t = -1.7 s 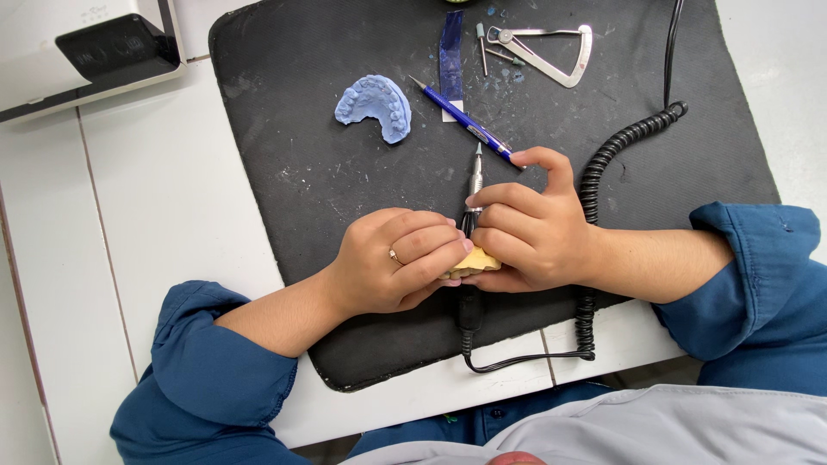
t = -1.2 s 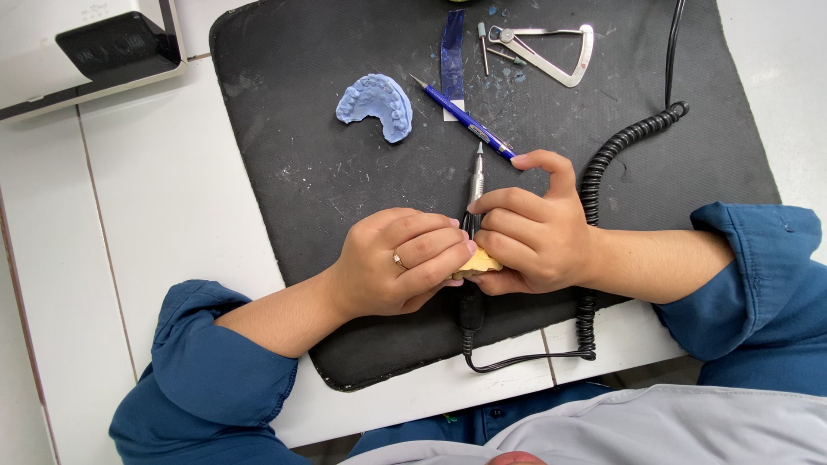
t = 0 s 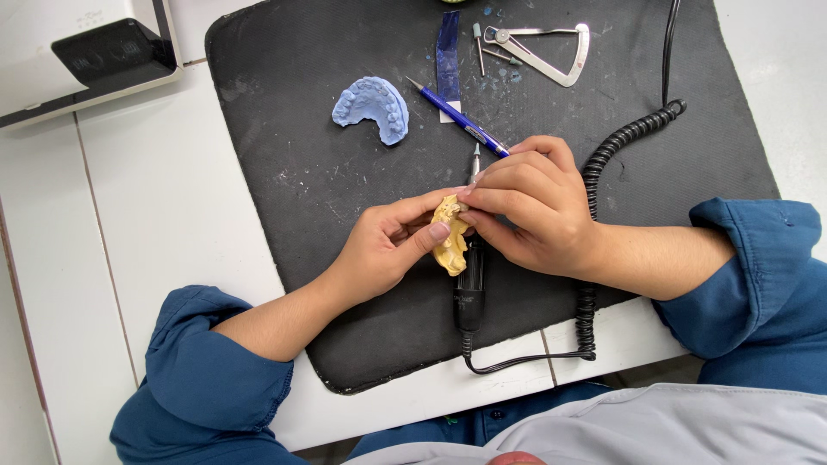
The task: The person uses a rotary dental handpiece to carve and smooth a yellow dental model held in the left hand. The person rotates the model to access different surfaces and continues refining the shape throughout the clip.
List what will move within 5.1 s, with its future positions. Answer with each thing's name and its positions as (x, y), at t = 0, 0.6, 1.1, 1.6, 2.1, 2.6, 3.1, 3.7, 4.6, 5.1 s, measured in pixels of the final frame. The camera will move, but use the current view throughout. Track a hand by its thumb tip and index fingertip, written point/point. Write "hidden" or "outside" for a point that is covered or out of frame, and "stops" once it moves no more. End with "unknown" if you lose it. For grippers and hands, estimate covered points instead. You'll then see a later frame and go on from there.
left hand: (445, 229)/(463, 192) (436, 217)/(449, 196) (439, 216)/(446, 194) (438, 215)/(447, 197) (445, 223)/(451, 200) (441, 217)/(450, 199) (442, 219)/(446, 191) (441, 217)/(445, 189) (445, 228)/(448, 192) (448, 231)/(451, 198)
right hand: (461, 216)/(464, 198) (462, 209)/(465, 185) (464, 202)/(470, 184) (465, 203)/(469, 184) (460, 208)/(465, 189) (460, 207)/(465, 188) (463, 202)/(472, 185) (459, 208)/(465, 184) (465, 198)/(477, 179) (461, 210)/(463, 191)

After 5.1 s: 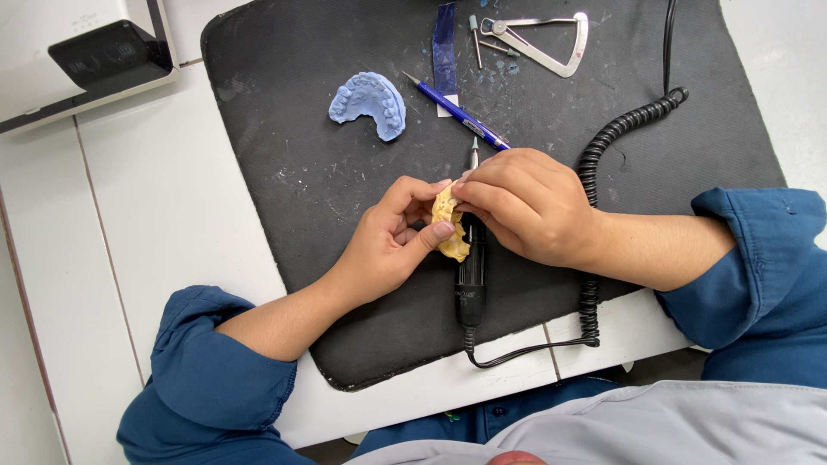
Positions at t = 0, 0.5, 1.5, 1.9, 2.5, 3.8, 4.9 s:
yellow dental model: (447, 221) (447, 212) (441, 214) (443, 216) (443, 213) (422, 176) (438, 228)
small tooth-colored dental bridge: (456, 201) (457, 197) (451, 223) (454, 223) hidden hidden (449, 198)
left hand: (447, 227)/(448, 194) (450, 228)/(446, 183) (457, 239)/(440, 195) (458, 232)/(446, 192) (456, 222)/(455, 193) (429, 202)/(421, 152) (431, 204)/(455, 182)
right hand: (459, 207)/(459, 187) (462, 204)/(468, 183) (457, 240)/(456, 226) (456, 240)/(460, 224) (462, 231)/(459, 210) (498, 165)/(484, 151) (458, 215)/(459, 191)

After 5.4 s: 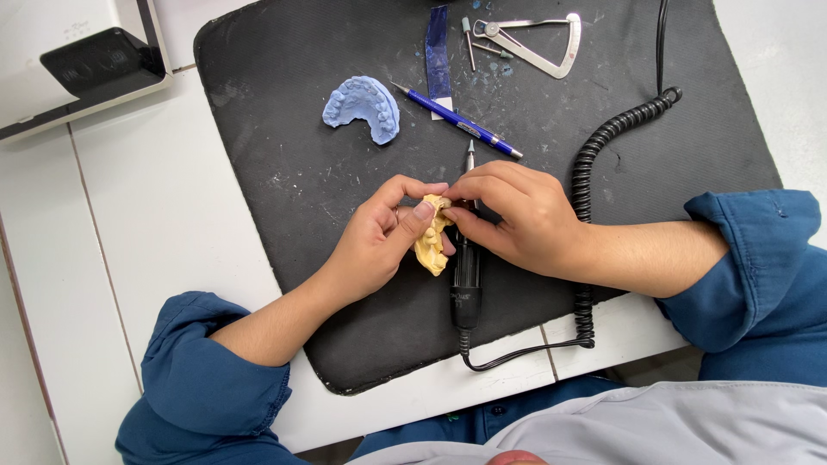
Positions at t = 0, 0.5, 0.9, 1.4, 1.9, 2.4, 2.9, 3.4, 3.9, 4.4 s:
yellow dental model: (432, 235) (432, 234) (431, 226) (408, 215) (398, 208) stops
small tooth-colored dental bridge: (443, 203) (447, 193) (451, 185) (466, 187) (457, 225) (447, 250) (443, 247) stops
black rotary dental handpiece: (467, 245) (467, 245) (467, 245) (467, 245) (467, 245) (467, 245) (460, 240) (507, 267) (558, 297) (561, 299)
left hand: (427, 211)/(446, 195) (431, 213)/(443, 198) (424, 202)/(439, 192) (410, 200)/(409, 188) (462, 254)/(441, 201) (458, 258)/(450, 241) (453, 255)/(442, 239) (453, 259)/(442, 240) (446, 250)/(434, 230) (450, 253)/(444, 235)
right hand: (449, 213)/(457, 194) (452, 215)/(451, 193) (460, 194)/(451, 171) (482, 184)/(456, 170) (476, 222)/(451, 212) (468, 231)/(445, 208) (478, 219)/(442, 200) (470, 234)/(504, 229) (512, 302)/(510, 257) (506, 291)/(496, 264)

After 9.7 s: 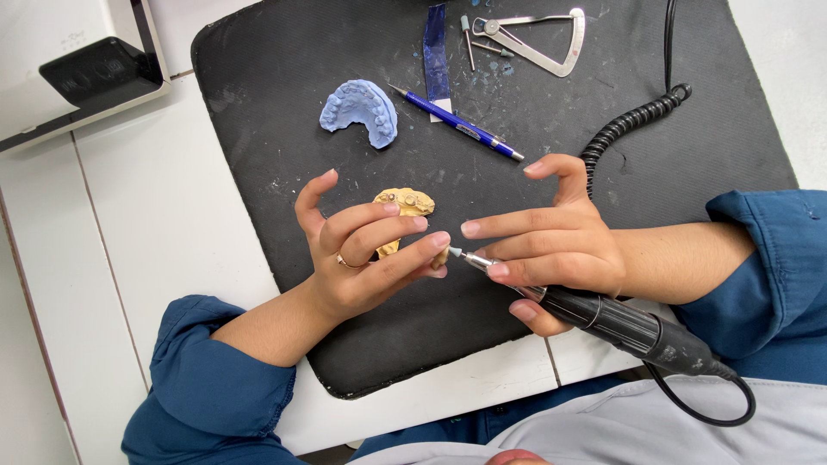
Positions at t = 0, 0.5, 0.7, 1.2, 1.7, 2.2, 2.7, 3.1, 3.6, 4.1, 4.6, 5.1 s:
black rotary dental handpiece: (581, 310) (581, 311) (581, 311) (578, 316) (578, 316) (574, 315) (571, 315) (574, 315) (579, 309) (594, 301) (596, 290) (573, 304)
left hand: (453, 269)/(446, 247) (453, 270)/(446, 250) (453, 269)/(444, 252) (452, 269)/(445, 252) (453, 268)/(444, 253) (452, 268)/(443, 255) (451, 267)/(442, 256) (450, 266)/(442, 255) (454, 266)/(447, 249) (453, 295)/(444, 247) (422, 277)/(434, 241) (432, 274)/(434, 232)
right hand: (513, 296)/(503, 275) (511, 300)/(500, 276) (511, 299)/(500, 275) (513, 305)/(501, 281) (513, 302)/(502, 278) (509, 306)/(499, 280) (508, 303)/(499, 278) (510, 302)/(499, 278) (512, 296)/(500, 271) (521, 289)/(508, 267) (531, 288)/(509, 267) (517, 312)/(506, 277)

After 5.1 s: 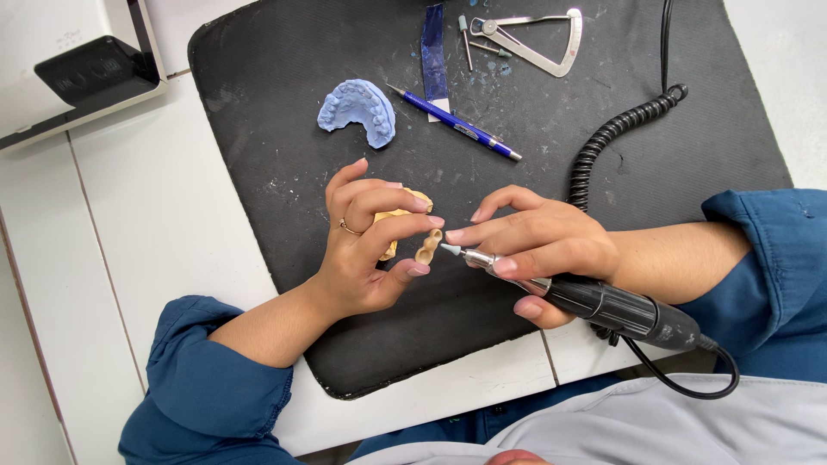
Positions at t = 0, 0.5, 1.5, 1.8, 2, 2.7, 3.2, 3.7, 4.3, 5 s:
small tooth-colored dental bridge: (428, 247) (431, 218) (432, 214) (433, 218) (431, 216) (436, 217) stops
black rotary dental handpiece: (574, 294) (569, 281) (577, 276) (573, 277) (575, 276) (576, 278) stops
left hand: (433, 268)/(434, 227) (430, 239)/(431, 200) (435, 235)/(435, 198) (438, 238)/(436, 204) (437, 238)/(435, 204) (440, 237)/(439, 206) stops
right hand: (519, 305)/(507, 268) (514, 281)/(500, 247) (511, 267)/(494, 238) (507, 267)/(489, 239) (509, 267)/(491, 238) (508, 267)/(493, 241) stops

